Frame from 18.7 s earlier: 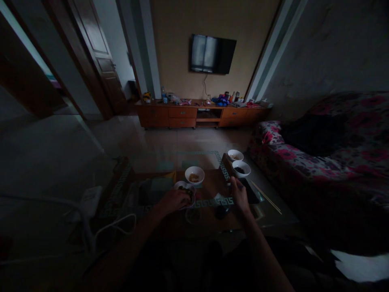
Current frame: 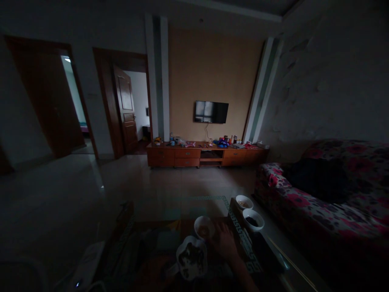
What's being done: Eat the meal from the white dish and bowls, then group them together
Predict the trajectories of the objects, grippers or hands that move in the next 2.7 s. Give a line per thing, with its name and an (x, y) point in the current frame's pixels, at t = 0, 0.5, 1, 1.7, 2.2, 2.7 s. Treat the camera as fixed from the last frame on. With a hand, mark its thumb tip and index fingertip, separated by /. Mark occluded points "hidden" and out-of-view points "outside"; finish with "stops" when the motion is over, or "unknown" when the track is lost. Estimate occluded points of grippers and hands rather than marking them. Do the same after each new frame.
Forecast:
white flower-shaped dish with handle: (192, 258) (193, 259) (194, 259) (202, 247) (221, 229) (232, 223)
white bowl with orange-brown food: (204, 227) (212, 214) (228, 204) stops
left hand: (172, 277)/(173, 259) (168, 278)/(170, 268) (171, 273)/(172, 268) (183, 250)/(183, 247) (204, 230)/(204, 227) (217, 226)/(217, 224)
right hand: (209, 236)/(213, 223) (209, 217)/(217, 206) (225, 205)/(232, 198) (236, 284)/(223, 260) (239, 290)/(230, 269) (260, 240)/(264, 234)

